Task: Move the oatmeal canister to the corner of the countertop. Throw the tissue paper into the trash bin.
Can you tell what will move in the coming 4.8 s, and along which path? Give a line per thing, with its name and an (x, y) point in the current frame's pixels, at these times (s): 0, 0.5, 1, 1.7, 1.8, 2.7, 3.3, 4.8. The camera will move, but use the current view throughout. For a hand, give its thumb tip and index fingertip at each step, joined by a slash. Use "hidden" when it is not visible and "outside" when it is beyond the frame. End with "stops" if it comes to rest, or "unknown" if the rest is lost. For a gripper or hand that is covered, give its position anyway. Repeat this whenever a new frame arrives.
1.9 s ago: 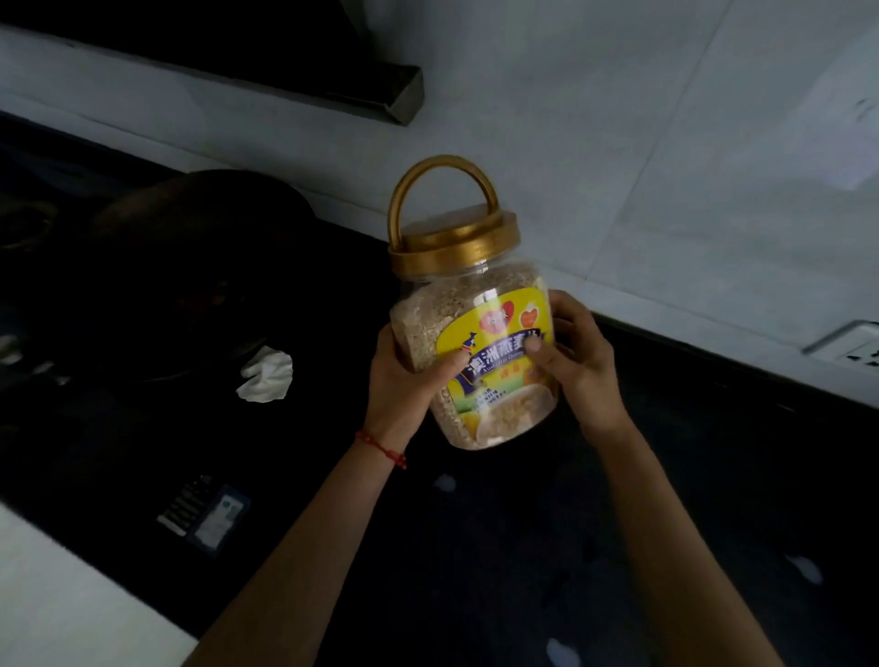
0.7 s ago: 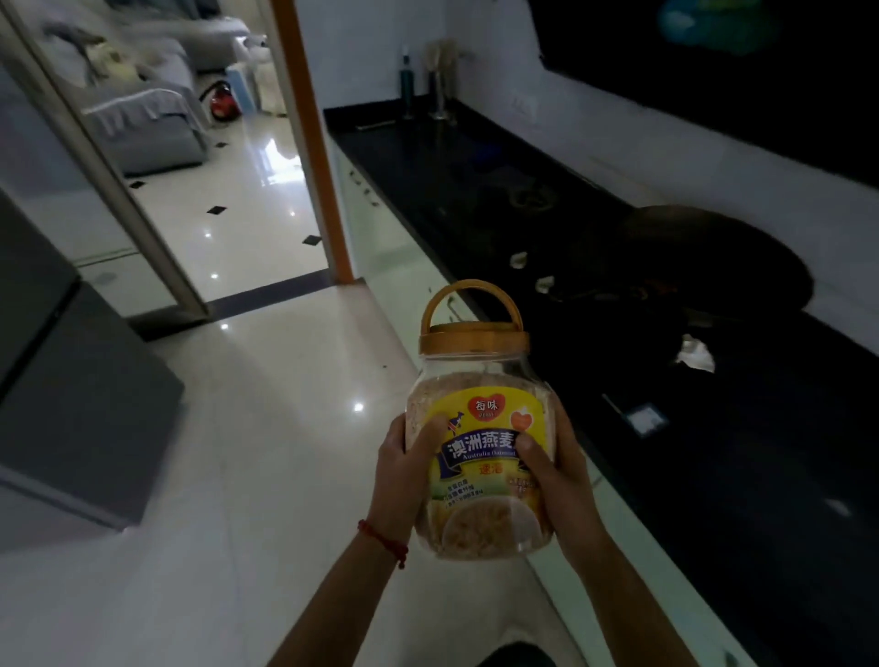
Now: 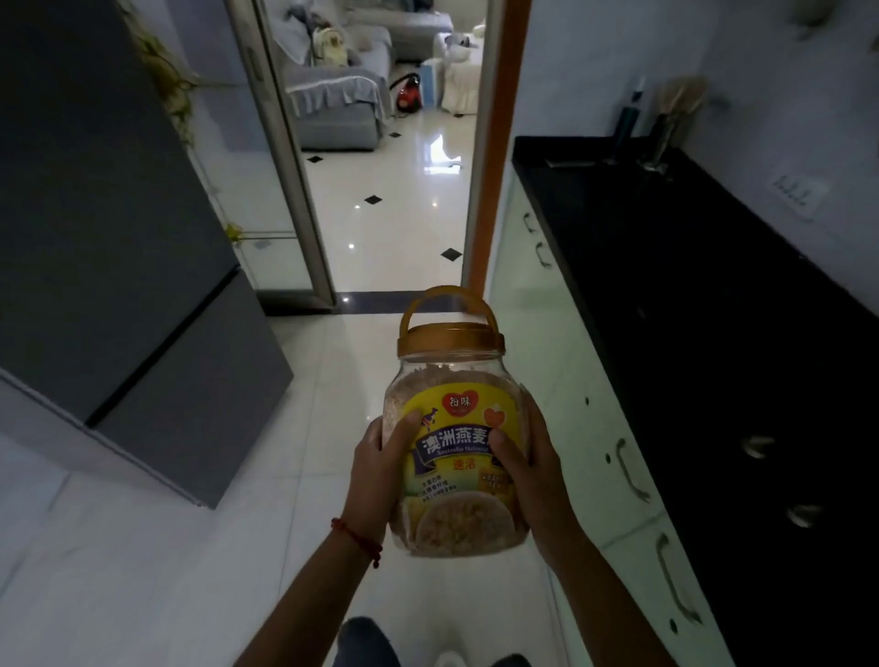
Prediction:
clear oatmeal canister with gold lid and yellow label: (456, 443) (413, 259) (489, 195) (583, 164) (593, 162) (660, 179) (702, 186) (699, 201)
left hand: (423, 417)/(427, 411) (391, 214)/(396, 244) (480, 149)/(480, 182) (580, 126)/(579, 151) (590, 126)/(592, 148) (644, 150)/(666, 158) (679, 168)/(691, 160) (570, 256)/(580, 269)
right hand: (493, 441)/(506, 382) (426, 223)/(448, 230) (499, 162)/(521, 176) (591, 120)/(617, 143) (600, 116)/(627, 139) (652, 152)/(690, 164) (688, 175)/(718, 172) (503, 284)/(505, 295)

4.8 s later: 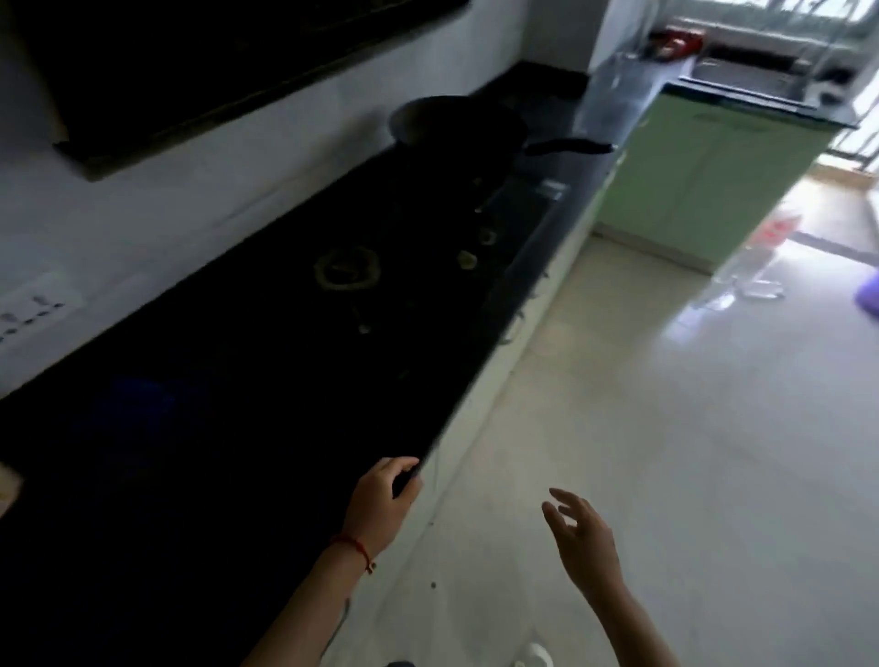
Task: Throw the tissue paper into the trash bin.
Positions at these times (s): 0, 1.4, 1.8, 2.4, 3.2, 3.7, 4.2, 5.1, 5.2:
crumpled white tissue: hidden (488, 162) (488, 162) (488, 162) (488, 162) (488, 162) (485, 168) (573, 114) (598, 108)
left hand: (423, 474)/(414, 459) (662, 256)/(656, 263) (640, 235)/(635, 246) (615, 193)/(617, 198) (573, 164)/(560, 180) (560, 181)/(545, 200) (560, 181)/(545, 199) (573, 132)/(555, 151) (583, 123)/(565, 143)
right hand: (543, 509)/(544, 496) (763, 323)/(760, 330) (741, 254)/(738, 262) (657, 176)/(651, 182) (564, 127)/(554, 134) (507, 148)/(491, 147) (490, 164)/(479, 167) (577, 113)/(574, 114) (599, 109)/(599, 107)

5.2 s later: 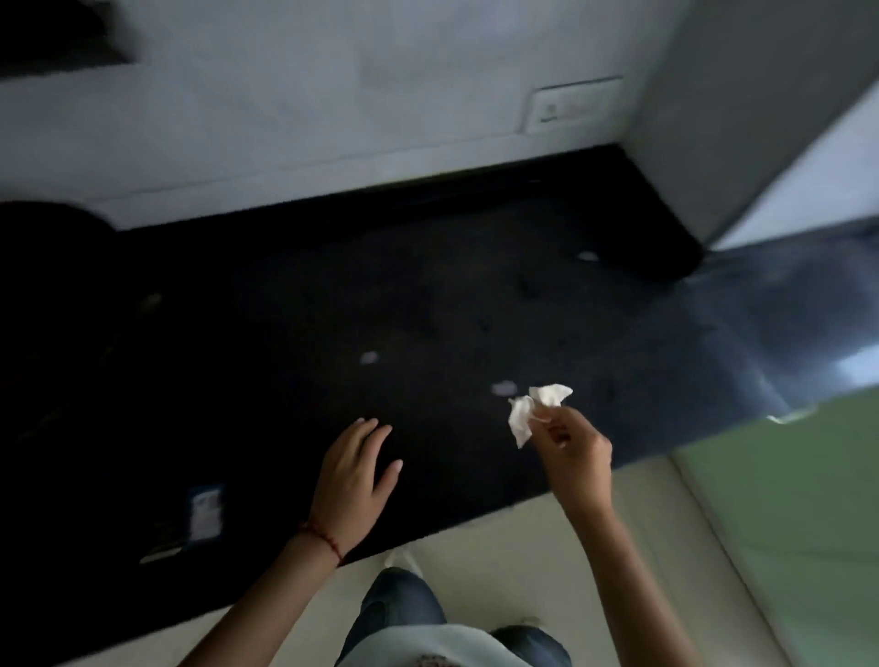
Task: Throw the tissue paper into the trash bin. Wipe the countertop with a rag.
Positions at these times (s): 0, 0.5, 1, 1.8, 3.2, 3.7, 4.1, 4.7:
crumpled white tissue: (536, 411) outside outside outside outside outside outside hidden
left hand: (400, 449)/(389, 435) (788, 638)/(735, 586) outside outside outside outside outside outside
right hand: (531, 418)/(528, 416) outside outside outside outside outside outside outside

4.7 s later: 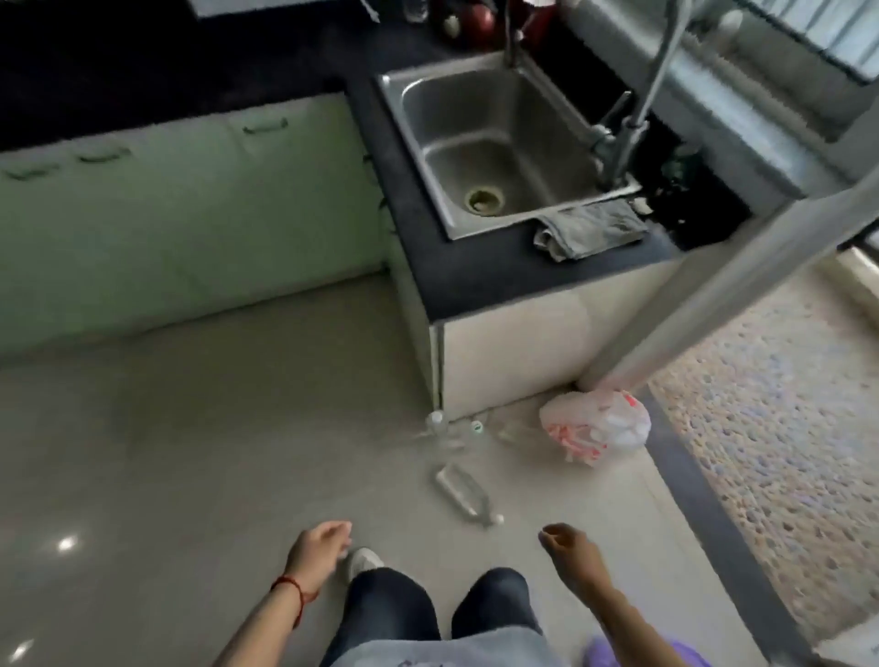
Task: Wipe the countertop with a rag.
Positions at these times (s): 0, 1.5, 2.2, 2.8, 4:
left hand: (348, 527)/(353, 537) outside outside outside outside
right hand: (538, 536)/(538, 536) outside outside outside outside

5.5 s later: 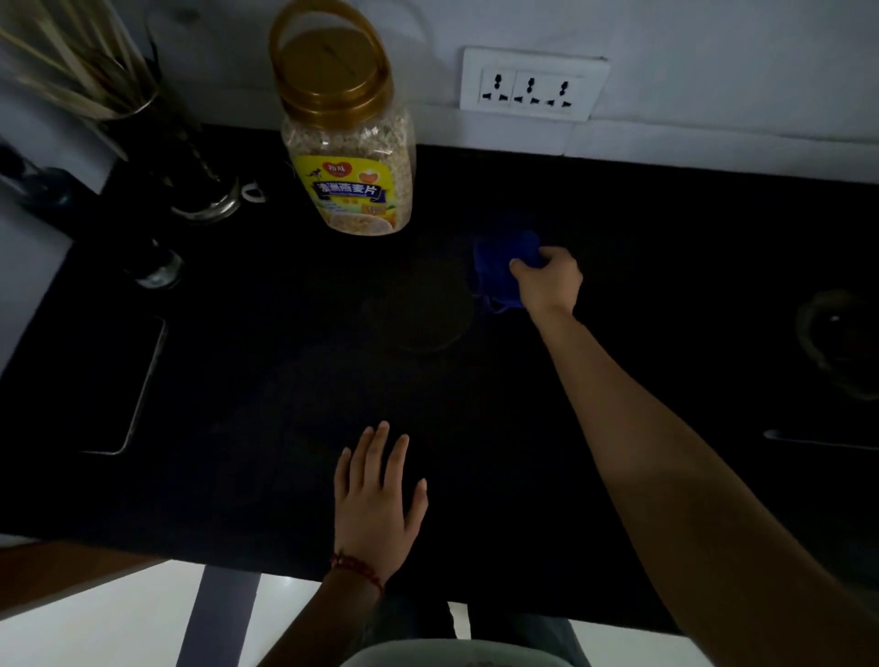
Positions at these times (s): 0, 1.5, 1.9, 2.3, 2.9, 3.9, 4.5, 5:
blue rag: (504, 267) outside outside outside outside outside outside outside
left hand: (419, 468)/(402, 443) outside outside outside outside outside outside outside
right hand: (514, 259)/(542, 249) outside outside outside outside outside outside outside

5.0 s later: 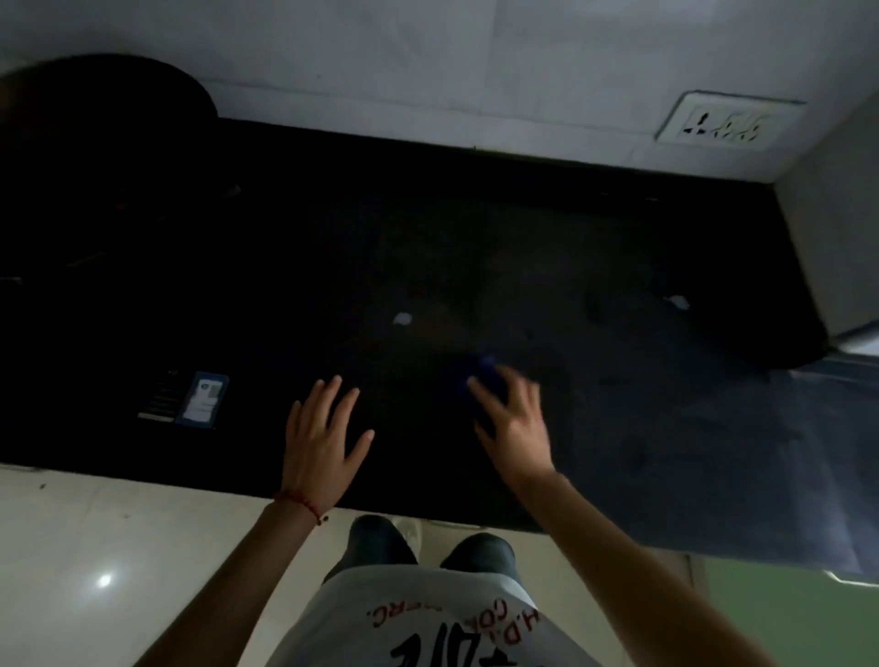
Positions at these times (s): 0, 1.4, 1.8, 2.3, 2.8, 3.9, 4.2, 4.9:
blue rag: (481, 382) (379, 313) (473, 332) (568, 351) (701, 294) (645, 333) (554, 389) outside
left hand: (374, 424)/(353, 397) (337, 405)/(328, 381) (346, 400)/(330, 382) (474, 423)/(453, 411) (591, 393)/(571, 368) (594, 410)/(565, 386) (469, 476)/(437, 450) outside
right hand: (478, 420)/(476, 374) (381, 345)/(374, 308) (474, 362)/(470, 325) (574, 396)/(570, 347) (685, 312)/(700, 280) (639, 375)/(643, 334) (562, 434)/(556, 392) outside/(219, 644)

